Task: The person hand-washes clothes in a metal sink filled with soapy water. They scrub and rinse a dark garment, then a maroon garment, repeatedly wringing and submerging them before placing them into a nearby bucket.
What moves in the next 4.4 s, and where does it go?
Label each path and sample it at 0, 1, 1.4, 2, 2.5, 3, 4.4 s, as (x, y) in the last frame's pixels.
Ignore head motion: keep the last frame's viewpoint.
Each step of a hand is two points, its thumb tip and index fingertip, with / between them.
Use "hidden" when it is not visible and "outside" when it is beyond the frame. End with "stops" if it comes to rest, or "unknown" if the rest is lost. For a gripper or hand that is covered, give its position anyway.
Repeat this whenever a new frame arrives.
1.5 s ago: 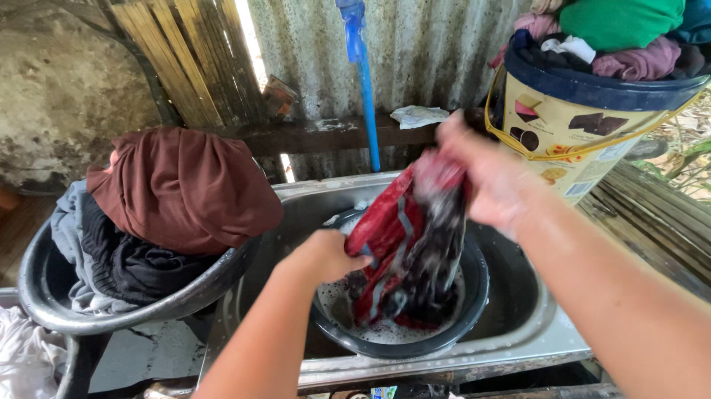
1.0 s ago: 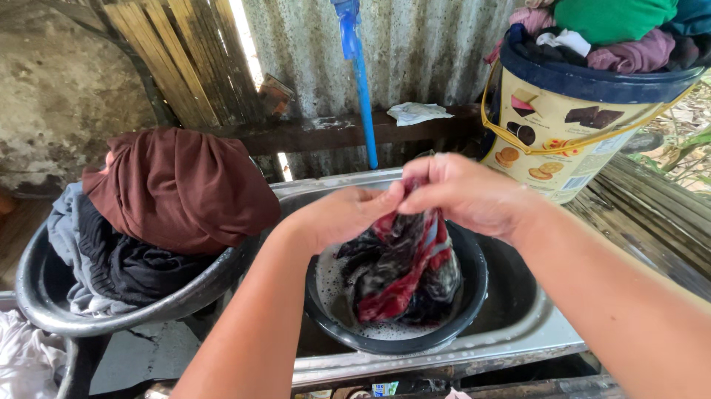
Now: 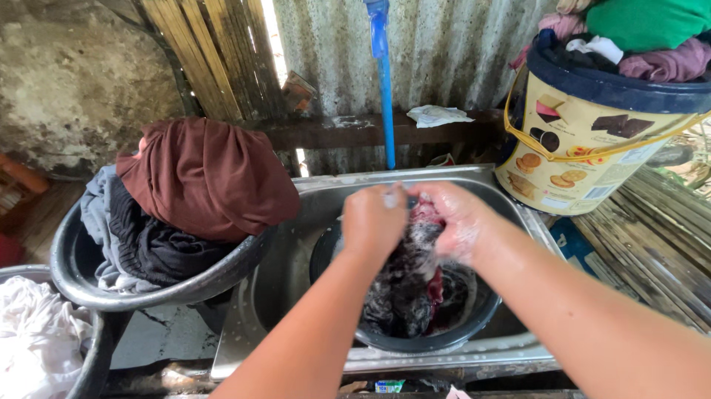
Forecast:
black and red garment: (411, 275) (414, 290) (406, 273) (410, 245) (412, 274) (410, 260) (417, 261)
left hand: (399, 186)/(388, 203) (446, 178)/(429, 186) (391, 155)/(389, 194) (382, 156)/(384, 201) (409, 162)/(402, 182) (394, 150)/(397, 181) (409, 151)/(408, 169)
right hand: (405, 189)/(401, 198) (405, 177)/(387, 188) (393, 211)/(396, 223) (464, 141)/(453, 140) (412, 174)/(397, 186) (395, 203)/(387, 204) (401, 194)/(418, 214)

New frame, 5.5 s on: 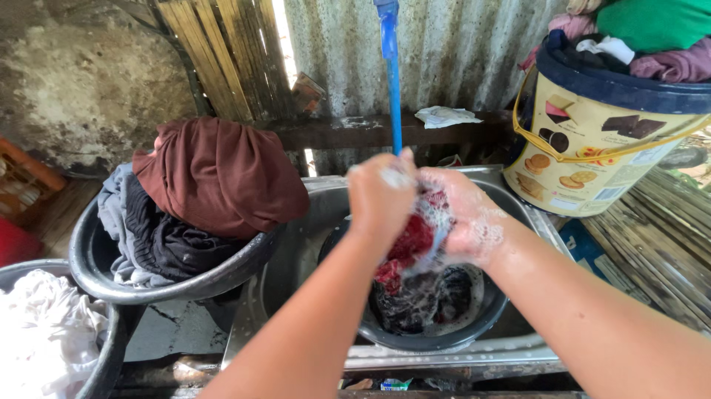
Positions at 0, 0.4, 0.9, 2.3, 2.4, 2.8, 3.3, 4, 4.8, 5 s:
black and red garment: (417, 266) (425, 252) (434, 267) (438, 288) (438, 297) (421, 265) (444, 198) (392, 268) (426, 244) (412, 266)
left hand: (410, 153)/(408, 173) (374, 158)/(378, 167) (462, 169)/(459, 186) (508, 185)/(471, 210) (489, 210)/(456, 230) (402, 236)/(388, 218) (398, 199)/(407, 207) (471, 209)/(464, 231) (398, 189)/(399, 199) (419, 136)/(408, 155)
right hand: (411, 170)/(392, 187) (411, 182)/(404, 188) (451, 173)/(436, 191) (455, 196)/(420, 226) (448, 201)/(415, 218) (413, 206)/(413, 205) (492, 79)/(484, 74) (446, 212)/(424, 229) (480, 137)/(461, 152) (401, 225)/(400, 211)

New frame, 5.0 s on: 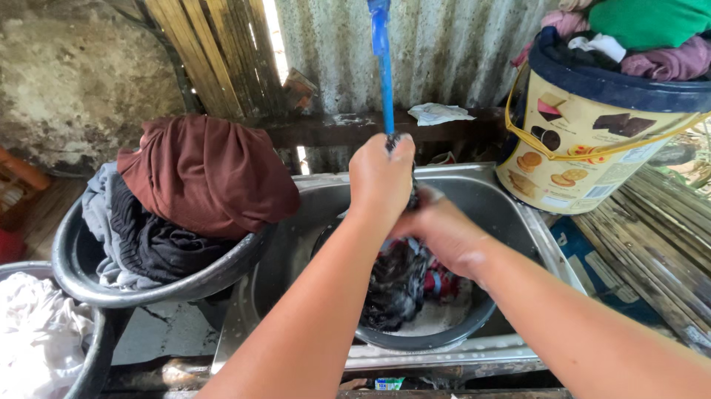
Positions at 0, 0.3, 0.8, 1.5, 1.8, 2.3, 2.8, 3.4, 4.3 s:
black and red garment: (402, 266) (408, 262) (420, 236) (425, 233) (426, 199) (422, 290) (430, 225) (431, 294) (433, 289)
left hand: (408, 135)/(398, 154) (398, 149)/(398, 172) (411, 131)/(404, 146) (396, 230)/(375, 204) (385, 255)/(373, 245) (430, 184)/(421, 198) (389, 239)/(378, 234) (472, 208)/(455, 214) (480, 181)/(470, 195)
right hand: (391, 225)/(390, 210) (396, 200)/(385, 200) (461, 143)/(433, 150) (458, 111)/(407, 148) (562, 51)/(445, 75) (413, 193)/(393, 210) (423, 132)/(423, 147) (430, 200)/(391, 210) (428, 197)/(413, 204)

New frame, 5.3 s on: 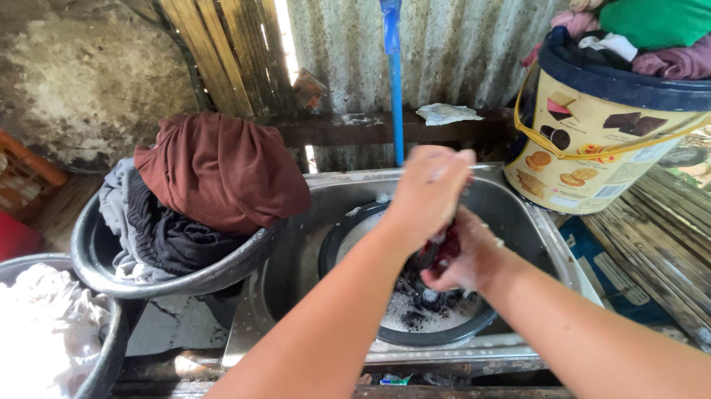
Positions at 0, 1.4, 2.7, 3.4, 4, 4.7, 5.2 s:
black and red garment: (431, 266) (432, 264) (440, 286) (428, 245) (453, 286) (430, 268) (414, 251)
left hand: (467, 162)/(461, 182) (460, 178)/(442, 179) (502, 212)/(473, 224) (403, 250)/(390, 246) (536, 211)/(497, 217) (438, 215)/(421, 228) (495, 204)/(472, 216)
right hand: (448, 208)/(439, 221) (422, 203)/(409, 216) (442, 209)/(418, 221) (440, 182)/(431, 188) (454, 201)/(430, 213) (447, 185)/(435, 203) (478, 203)/(445, 220)

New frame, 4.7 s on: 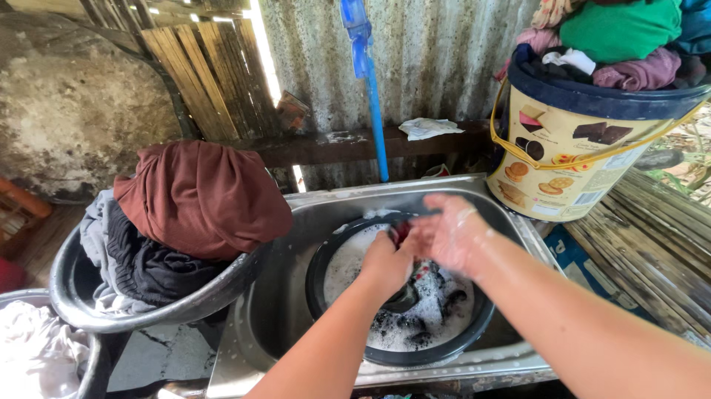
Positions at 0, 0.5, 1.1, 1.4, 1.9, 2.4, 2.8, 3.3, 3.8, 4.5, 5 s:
black and red garment: (411, 283) (392, 268) (393, 296) (406, 277) (446, 227) (420, 273) (420, 283) (421, 275) (420, 281) (410, 283) (428, 272)
left hand: (415, 230)/(401, 243) (464, 218)/(444, 231) (406, 247)/(408, 264) (402, 210)/(396, 221) (446, 107)/(464, 123) (403, 188)/(401, 205) (417, 199)/(415, 209) (437, 263)/(417, 242) (433, 238)/(435, 231) (409, 238)/(410, 239) (404, 257)/(389, 233)
right hand: (423, 200)/(413, 218) (454, 216)/(423, 234) (396, 261)/(393, 267) (430, 264)/(428, 264) (437, 251)/(416, 266) (435, 201)/(427, 202) (439, 224)/(419, 223) (437, 227)/(430, 228) (430, 278)/(434, 249) (432, 276)/(424, 247) (448, 211)/(435, 214)

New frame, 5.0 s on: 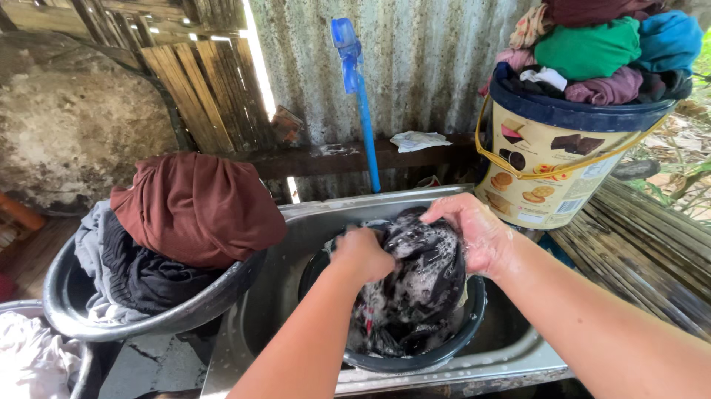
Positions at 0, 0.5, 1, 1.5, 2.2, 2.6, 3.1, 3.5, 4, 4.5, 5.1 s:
black and red garment: (417, 277) (420, 236) (416, 225) (440, 237) (423, 247) (427, 254) (436, 302) (415, 256) (409, 224) (409, 273) (404, 259)
left hand: (394, 263)/(379, 240) (427, 244)/(436, 247) (449, 239)/(461, 247) (403, 222)/(416, 230) (412, 169)/(402, 149) (386, 249)/(367, 246) (479, 215)/(458, 231) (383, 235)/(363, 239) (378, 283)/(396, 293) (399, 192)/(402, 189) (381, 217)/(361, 181)
right hand: (434, 218)/(422, 221) (458, 156)/(416, 163) (468, 156)/(420, 160) (493, 157)/(460, 167) (437, 180)/(417, 189) (462, 144)/(454, 163) (425, 220)/(409, 233) (428, 178)/(403, 189) (441, 113)/(399, 122) (428, 226)/(426, 230) (448, 194)/(435, 200)

